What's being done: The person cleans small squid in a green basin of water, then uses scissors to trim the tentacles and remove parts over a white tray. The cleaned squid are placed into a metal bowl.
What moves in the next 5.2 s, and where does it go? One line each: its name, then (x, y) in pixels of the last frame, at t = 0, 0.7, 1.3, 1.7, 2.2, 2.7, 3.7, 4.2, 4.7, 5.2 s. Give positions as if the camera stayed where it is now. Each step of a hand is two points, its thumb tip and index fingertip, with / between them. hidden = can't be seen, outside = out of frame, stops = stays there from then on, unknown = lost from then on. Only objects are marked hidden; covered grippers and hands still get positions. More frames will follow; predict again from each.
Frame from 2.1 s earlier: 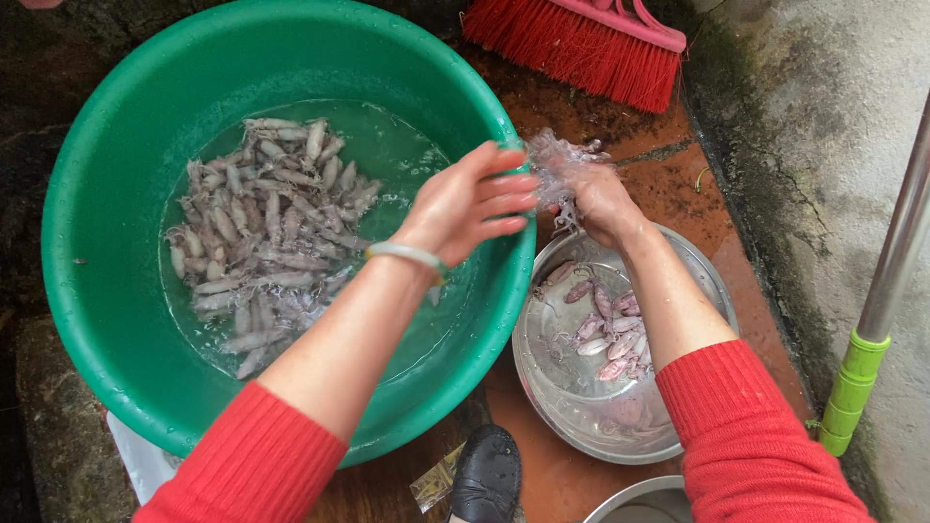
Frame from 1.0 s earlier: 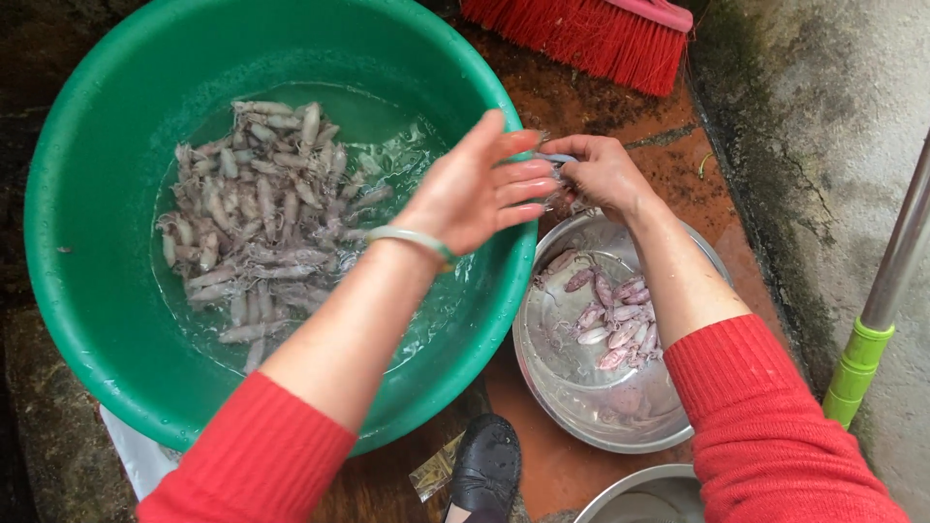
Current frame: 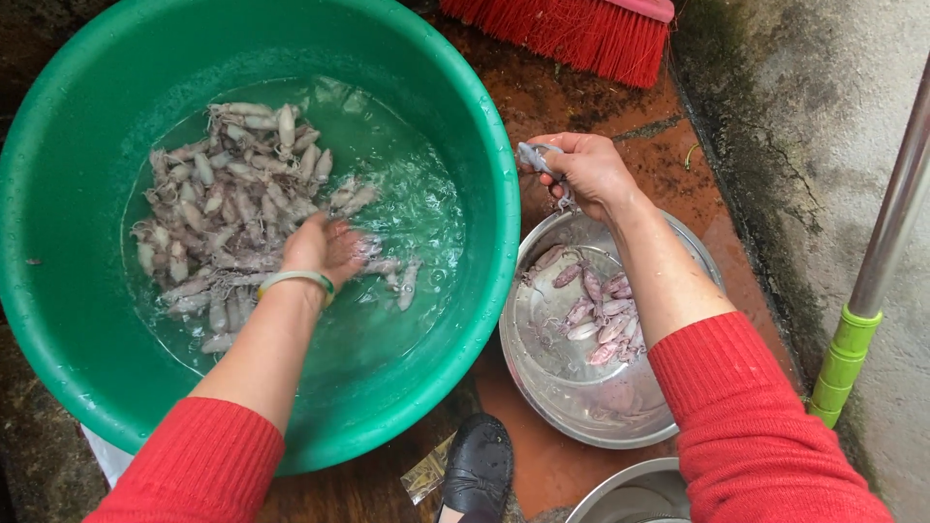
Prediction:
small bluish-gray squid: (543, 164) (533, 161) (533, 169) (531, 163) (526, 165) (535, 164) (536, 177) (568, 175) (563, 126) (564, 125)
left hand: (319, 213)/(342, 224) (379, 174)/(412, 181) (361, 191)/(392, 194) (342, 190)/(353, 201) (429, 127)/(464, 150) (449, 108)/(501, 140) (313, 219)/(323, 224) (580, 141)/(552, 128) (543, 129)/(564, 124) (538, 119)/(557, 115)
right hand: (542, 162)/(529, 147) (538, 170)/(519, 145) (533, 166)/(520, 154) (528, 165)/(519, 150) (527, 151)/(521, 142) (535, 158)/(527, 145) (528, 171)/(521, 160) (552, 156)/(547, 140) (571, 118)/(565, 107) (572, 116)/(564, 105)

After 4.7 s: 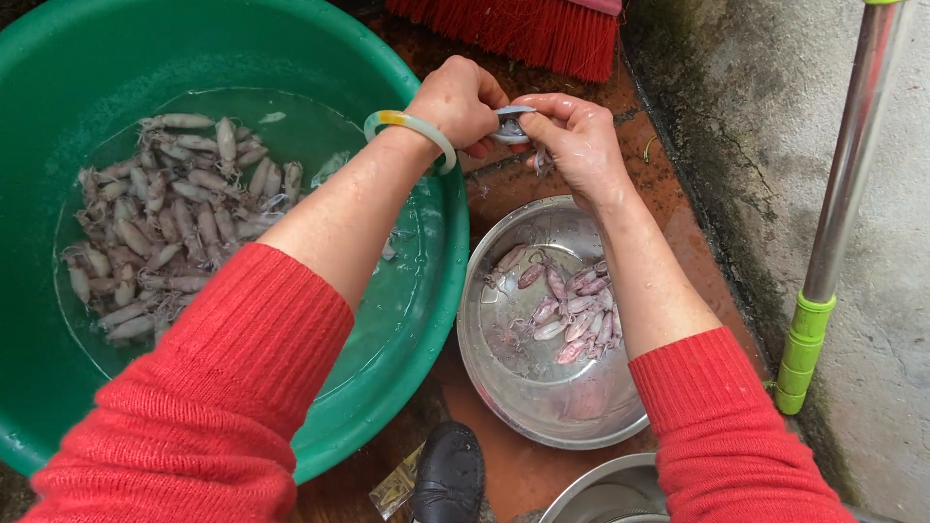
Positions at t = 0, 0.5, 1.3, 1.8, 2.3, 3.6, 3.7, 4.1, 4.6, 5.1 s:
small bluish-gray squid: (513, 125) (515, 124) (514, 128) (513, 132) (512, 134) (510, 157) (507, 158) (467, 141) (402, 197) (343, 248)
left hand: (493, 128)/(514, 122) (489, 118)/(509, 113) (500, 118)/(498, 124) (489, 139)/(495, 125) (498, 143)/(498, 129) (251, 240)/(244, 246) (260, 247)/(264, 246) (336, 166)/(356, 182) outside/(42, 454) outside
right hand: (520, 116)/(514, 105) (520, 114)/(512, 104) (507, 149)/(508, 106) (509, 153)/(505, 109) (510, 158)/(500, 109) (516, 159)/(508, 136) (513, 165)/(506, 140) (472, 152)/(475, 119) (322, 298)/(318, 289) (340, 288)/(348, 293)

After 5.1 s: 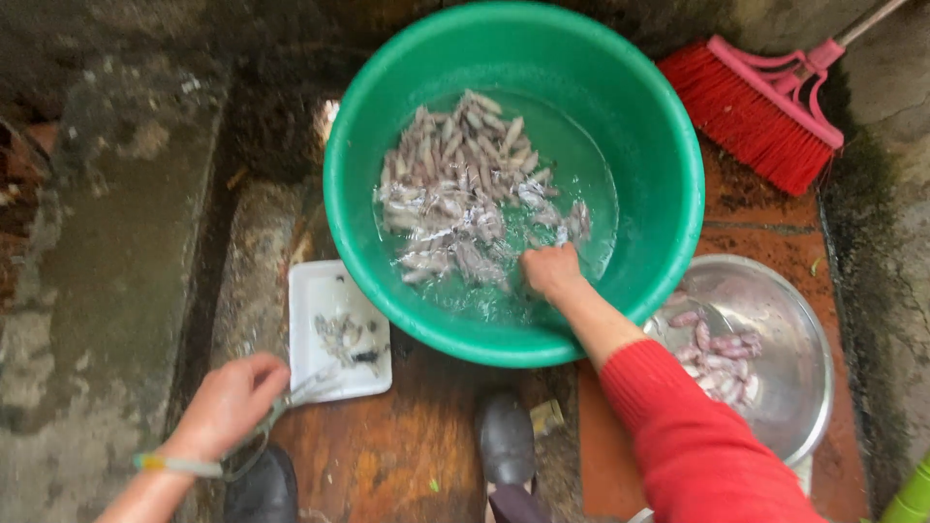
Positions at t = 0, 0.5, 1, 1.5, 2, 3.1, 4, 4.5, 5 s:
metal scissors: (280, 405) (280, 405) (280, 419) (284, 423) (285, 430) (276, 417) (344, 355) (300, 398) (300, 399)
small bluish-gray squid: (563, 242) (512, 258) hidden hidden hidden (673, 349) stops
small pale squid: hidden hidden hidden hidden (503, 280) (537, 255) (462, 282) (367, 320) (374, 313)
left hand: (284, 375)/(284, 389) (288, 398)/(277, 386) (245, 447)/(260, 415) (251, 449)/(260, 424) (248, 457)/(265, 438) (257, 459)/(266, 420) (314, 397)/(325, 363) (263, 436)/(277, 405) (270, 438)/(286, 402)
right hand: (532, 272)/(534, 280) (523, 255)/(525, 250) (674, 294)/(687, 271) (537, 315)/(539, 308) (498, 285)/(499, 263) (538, 250)/(545, 243) (475, 276)/(473, 265) (373, 319)/(370, 300) (382, 311)/(378, 296)

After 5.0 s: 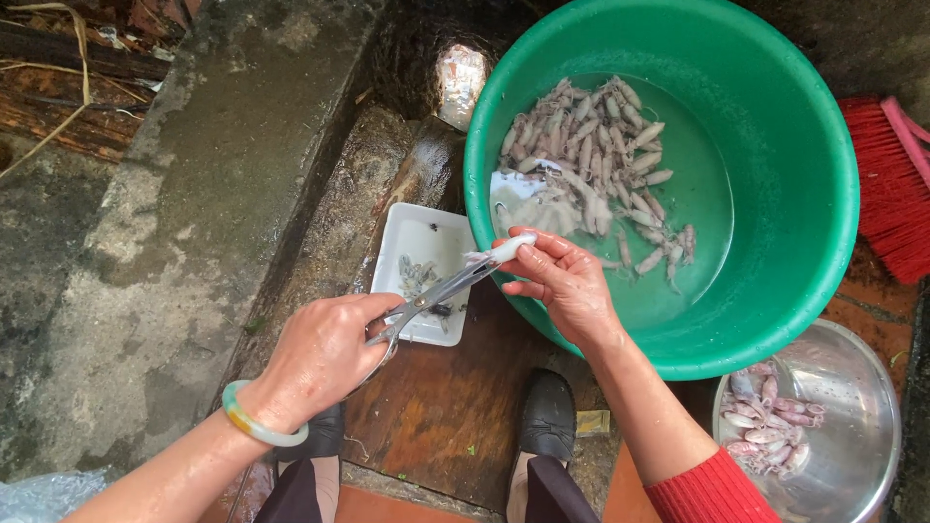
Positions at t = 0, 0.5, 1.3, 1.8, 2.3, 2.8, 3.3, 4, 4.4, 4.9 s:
metal scissors: (411, 308) (417, 313) (392, 318) (397, 305) (402, 298) (399, 320) (373, 333) (356, 321) (374, 313) (428, 289)
small pale squid: (507, 250) (492, 263) (461, 279) (471, 269) (472, 262) (476, 267) hidden hidden hidden hidden
small pale squid: hidden hidden hidden hidden hidden hidden hidden hidden (559, 237) (532, 216)
left hand: (385, 335)/(402, 307) (409, 331)/(416, 314) (371, 345)/(370, 318) (354, 330)/(361, 318) (361, 329)/(373, 304) (407, 346)/(408, 322) (377, 357)/(382, 359) (360, 350)/(363, 331) (369, 341)/(370, 314) (382, 337)/(420, 288)
right hand: (520, 250)/(512, 234) (502, 266)/(490, 245) (473, 286)/(468, 268) (475, 276)/(469, 251) (475, 273)/(473, 239) (489, 279)/(488, 244) (797, 382)/(801, 353) (540, 293)/(547, 270) (555, 250)/(554, 235) (538, 223)/(525, 198)

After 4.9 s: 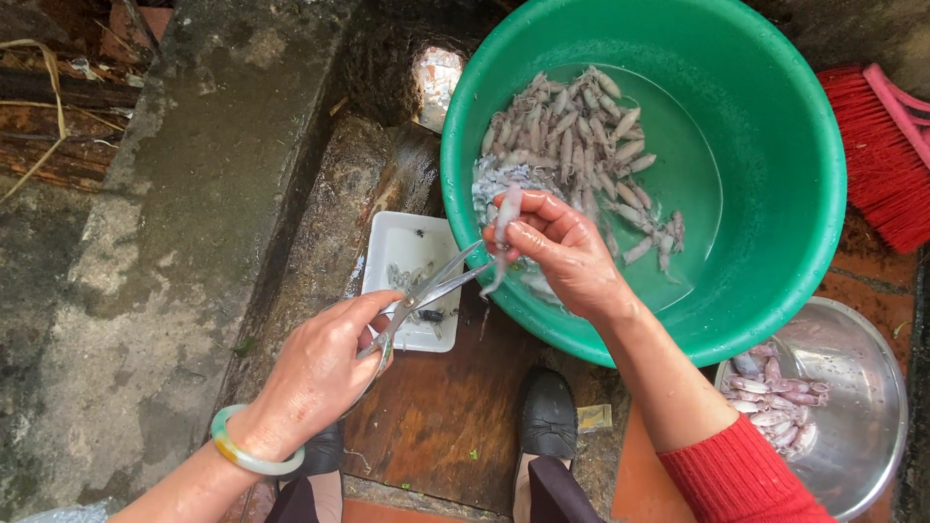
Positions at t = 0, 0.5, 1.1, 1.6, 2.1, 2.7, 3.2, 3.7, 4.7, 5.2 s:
metal scissors: (408, 304) (407, 305) (412, 319) (384, 335) (393, 320) (399, 319) (399, 339) (351, 330) (418, 315) (427, 301)
small pale squid: (506, 222) (492, 235) (477, 271) (460, 286) (466, 281) (469, 280) (475, 288) (812, 389) hidden hidden
small pale squid: hidden hidden hidden hidden hidden hidden hidden hidden (566, 238) (519, 247)
left hand: (364, 357)/(400, 303) (363, 354)/(389, 299) (399, 352)/(404, 329) (359, 379)/(379, 339) (350, 365)/(362, 328) (360, 359)/(379, 314) (393, 369)/(398, 328) (324, 354)/(325, 329) (384, 349)/(401, 304) (394, 331)/(414, 292)
right hand: (512, 230)/(498, 204) (502, 237)/(493, 213) (480, 279)/(467, 253) (479, 287)/(485, 275) (480, 270)/(465, 263) (481, 271)/(467, 261) (495, 280)/(476, 266) (836, 389)/(831, 370) (564, 240)/(571, 229) (526, 247)/(527, 229)

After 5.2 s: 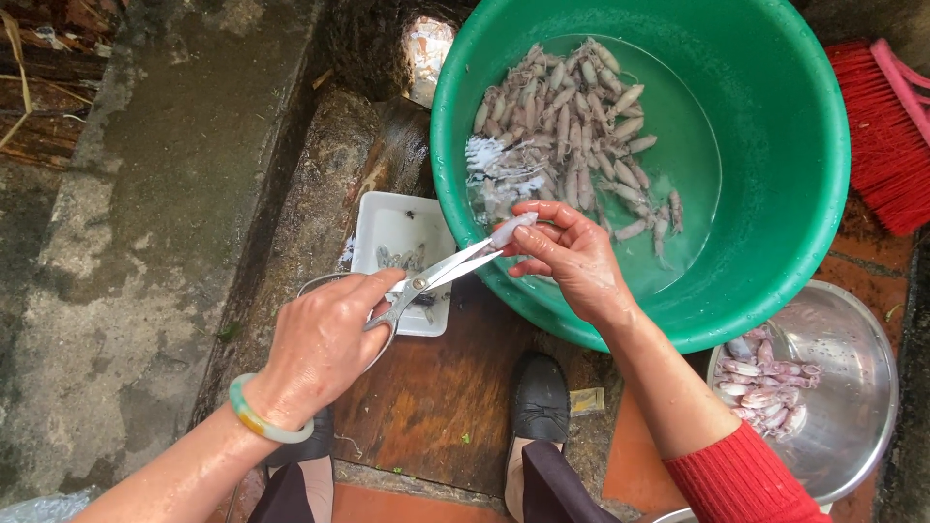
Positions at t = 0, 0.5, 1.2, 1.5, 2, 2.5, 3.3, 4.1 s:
metal scissors: (414, 288) (409, 305) (402, 317) (392, 328) (386, 337) (392, 314) (387, 308) (356, 302)
small pale squid: (510, 231) (511, 240) (487, 267) (478, 271) (472, 286) (461, 287) (469, 273) (511, 285)
left hand: (380, 319)/(401, 278) (400, 333)/(411, 295) (397, 345)/(404, 314) (392, 361)/(403, 326) (385, 375)/(391, 340) (350, 351)/(363, 311) (343, 350)/(361, 304) (334, 338)/(346, 298)
right hand: (517, 231)/(518, 213) (520, 243)/(511, 220) (499, 272)/(484, 247) (475, 284)/(469, 255) (468, 294)/(461, 272) (475, 288)/(466, 271) (479, 277)/(467, 258) (533, 288)/(521, 266)

